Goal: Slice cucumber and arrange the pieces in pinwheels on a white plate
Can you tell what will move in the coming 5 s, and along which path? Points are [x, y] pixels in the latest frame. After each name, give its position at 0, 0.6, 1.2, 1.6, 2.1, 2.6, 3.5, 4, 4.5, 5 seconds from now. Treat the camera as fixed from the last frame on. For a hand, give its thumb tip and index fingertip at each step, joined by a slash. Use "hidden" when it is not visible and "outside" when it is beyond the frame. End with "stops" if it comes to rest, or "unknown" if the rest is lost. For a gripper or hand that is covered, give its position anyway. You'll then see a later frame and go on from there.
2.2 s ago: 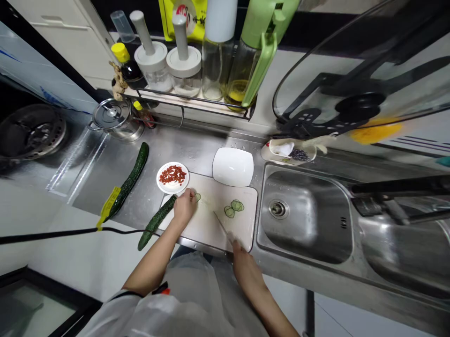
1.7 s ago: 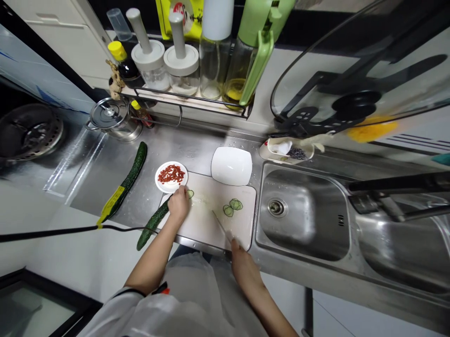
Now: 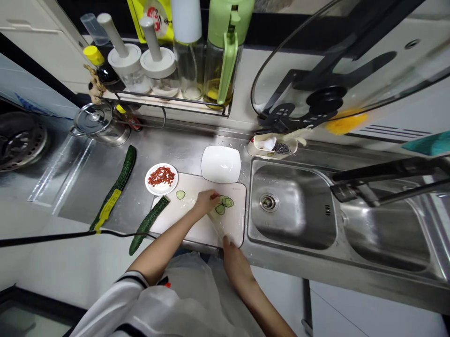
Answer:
cucumber slice: [217, 199] [201, 203] [200, 204] [201, 204] [201, 204] [184, 195] stops
left hand: [219, 198]/[220, 198] [196, 203]/[198, 203] [195, 201]/[198, 202] [196, 201]/[198, 202] [197, 202]/[198, 203] [179, 196]/[179, 197] [216, 206]/[218, 203] [219, 208]/[222, 204] [223, 208]/[227, 208] [218, 207]/[219, 206]
right hand: [232, 250]/[225, 239] [231, 247]/[223, 239] [223, 238]/[217, 229] [222, 238]/[215, 231] [230, 254]/[221, 246] [230, 252]/[221, 245] [229, 252]/[221, 244] stops

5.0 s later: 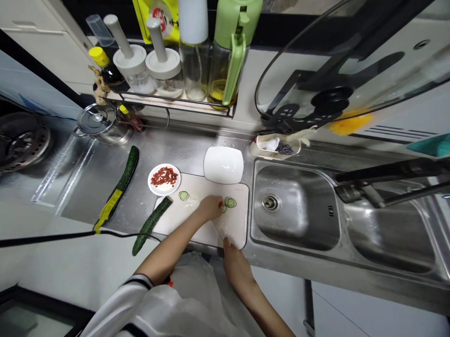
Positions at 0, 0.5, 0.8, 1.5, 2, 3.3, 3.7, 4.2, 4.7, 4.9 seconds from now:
kitchen knife with black handle: [221, 234] [221, 233] [220, 230] [217, 225] [223, 235] [224, 240] [225, 241] [225, 240] [223, 233] [220, 228]
cucumber slice: [223, 208] [204, 205] [204, 204] [204, 204] [204, 204] [184, 195] stops
cucumber slice: hidden [221, 208] [221, 208] [221, 208] [221, 208] [224, 208] [224, 208] [212, 203] [204, 205] [205, 205]
left hand: [221, 207]/[222, 207] [199, 206]/[202, 203] [199, 203]/[202, 203] [198, 203]/[201, 203] [198, 204]/[201, 203] [221, 215]/[222, 214] [222, 215]/[222, 214] [210, 203]/[213, 205] [199, 204]/[202, 204] [199, 204]/[202, 205]
right hand: [234, 253]/[225, 241] [234, 252]/[224, 245] [233, 248]/[223, 240] [227, 238]/[219, 230] [237, 258]/[228, 248] [238, 261]/[229, 249] [238, 263]/[230, 252] [241, 262]/[230, 251] [236, 253]/[227, 243] [231, 244]/[223, 235]

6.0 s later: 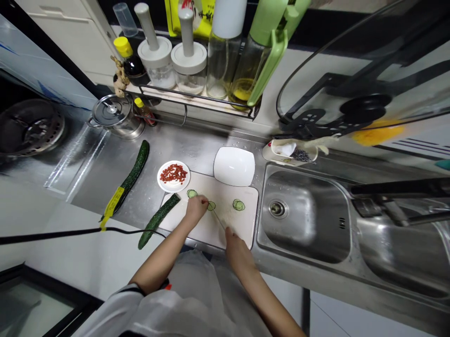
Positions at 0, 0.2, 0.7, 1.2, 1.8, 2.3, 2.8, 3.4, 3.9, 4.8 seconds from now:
kitchen knife with black handle: [225, 227] [226, 230] [229, 235] [229, 235] [229, 238] [228, 236] [230, 236] [228, 230] [226, 227] [230, 233]
cucumber slice: [212, 206] [211, 206] [198, 196] [193, 194] stops
cucumber slice: [238, 205] [238, 205] [238, 205] [238, 205] [239, 205] [239, 204] [226, 203] [211, 204] stops
left hand: [206, 203]/[209, 201] [206, 203]/[209, 202] [196, 196]/[195, 196] [189, 193]/[189, 192] [234, 209]/[238, 208] [237, 209]/[238, 210] [227, 204]/[229, 203] [206, 202]/[209, 203] stops
right hand: [235, 243]/[226, 231] [240, 250]/[230, 241] [243, 258]/[233, 247] [243, 258]/[232, 249] [241, 256]/[232, 246] [242, 257]/[233, 244] [243, 257]/[233, 247] [242, 247]/[234, 241] [236, 240]/[229, 232] [246, 254]/[235, 248]

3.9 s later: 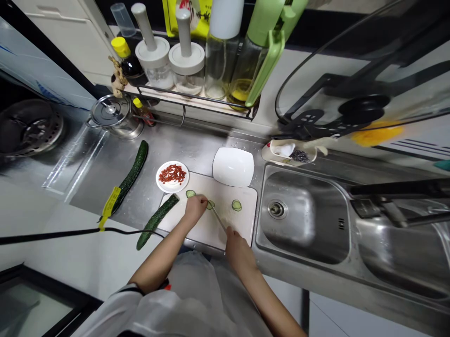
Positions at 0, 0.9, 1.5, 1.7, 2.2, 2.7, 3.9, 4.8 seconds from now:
kitchen knife with black handle: [225, 227] [229, 234] [229, 236] [229, 236] [229, 236] [229, 237] [230, 240] [227, 229]
cucumber slice: [210, 205] [210, 204] [192, 195] stops
cucumber slice: [236, 205] [236, 205] [236, 205] [236, 205] [236, 205] [236, 205] [215, 206] [212, 207]
left hand: [205, 202]/[208, 202] [206, 202]/[208, 202] [188, 195]/[189, 194] [187, 194]/[187, 194] [198, 195]/[201, 191] [232, 205]/[230, 203] [212, 203]/[214, 202] [206, 204]/[210, 202]
right hand: [235, 241]/[228, 233] [244, 255]/[233, 249] [244, 257]/[233, 251] [244, 257]/[233, 250] [243, 257]/[232, 250] [241, 255]/[231, 249] [247, 261]/[237, 254] [240, 245]/[231, 239]

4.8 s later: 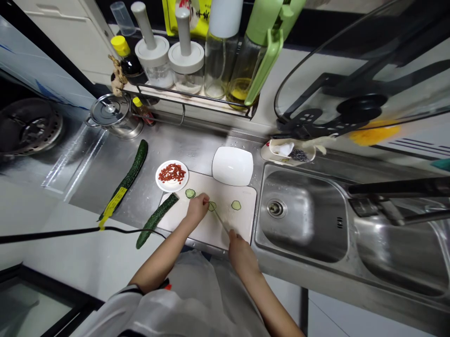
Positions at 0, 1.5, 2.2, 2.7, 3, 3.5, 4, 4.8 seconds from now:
kitchen knife with black handle: [226, 227] [230, 236] [230, 237] [230, 238] [229, 238] [230, 238] [234, 240] [228, 228]
cucumber slice: [212, 206] [193, 194] stops
cucumber slice: [236, 205] [236, 205] [236, 205] [236, 205] [236, 205] [237, 205] [221, 207] [214, 206]
left hand: [205, 204]/[210, 201] [189, 194]/[190, 193] [189, 192]/[189, 191] [231, 205]/[230, 199] [233, 206]/[232, 202] [233, 206]/[235, 204] [218, 205]/[220, 205] [209, 204]/[214, 204]
right hand: [239, 244]/[230, 238] [246, 258]/[235, 250] [245, 257]/[235, 251] [242, 255]/[233, 252] [241, 256]/[233, 251] [242, 255]/[234, 251] [249, 259]/[238, 251] [240, 244]/[232, 237]

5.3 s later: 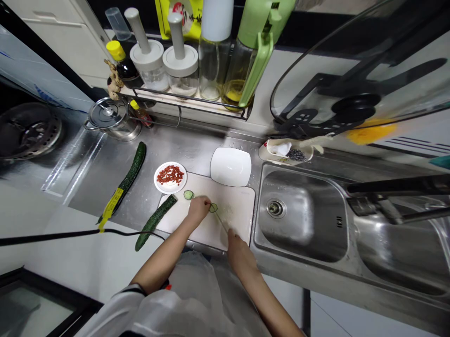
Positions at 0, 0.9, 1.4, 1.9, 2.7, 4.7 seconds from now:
kitchen knife with black handle: [225, 227] [231, 239] [231, 239] [232, 240] [247, 224] [245, 234]
white rectangular plate: [231, 167] [231, 167] [231, 167] [231, 167] [231, 167] [230, 181]
cucumber slice: [213, 208] [210, 205] [190, 195] [190, 195] hidden [188, 194]
left hand: [208, 205]/[212, 204] [208, 205]/[209, 205] [185, 194]/[185, 194] [185, 193]/[186, 190] [190, 196]/[192, 194] [211, 194]/[208, 195]
right hand: [238, 244]/[229, 236] [247, 262]/[236, 248] [247, 262]/[236, 252] [246, 260]/[235, 247] [241, 238]/[247, 224] [245, 202]/[248, 192]

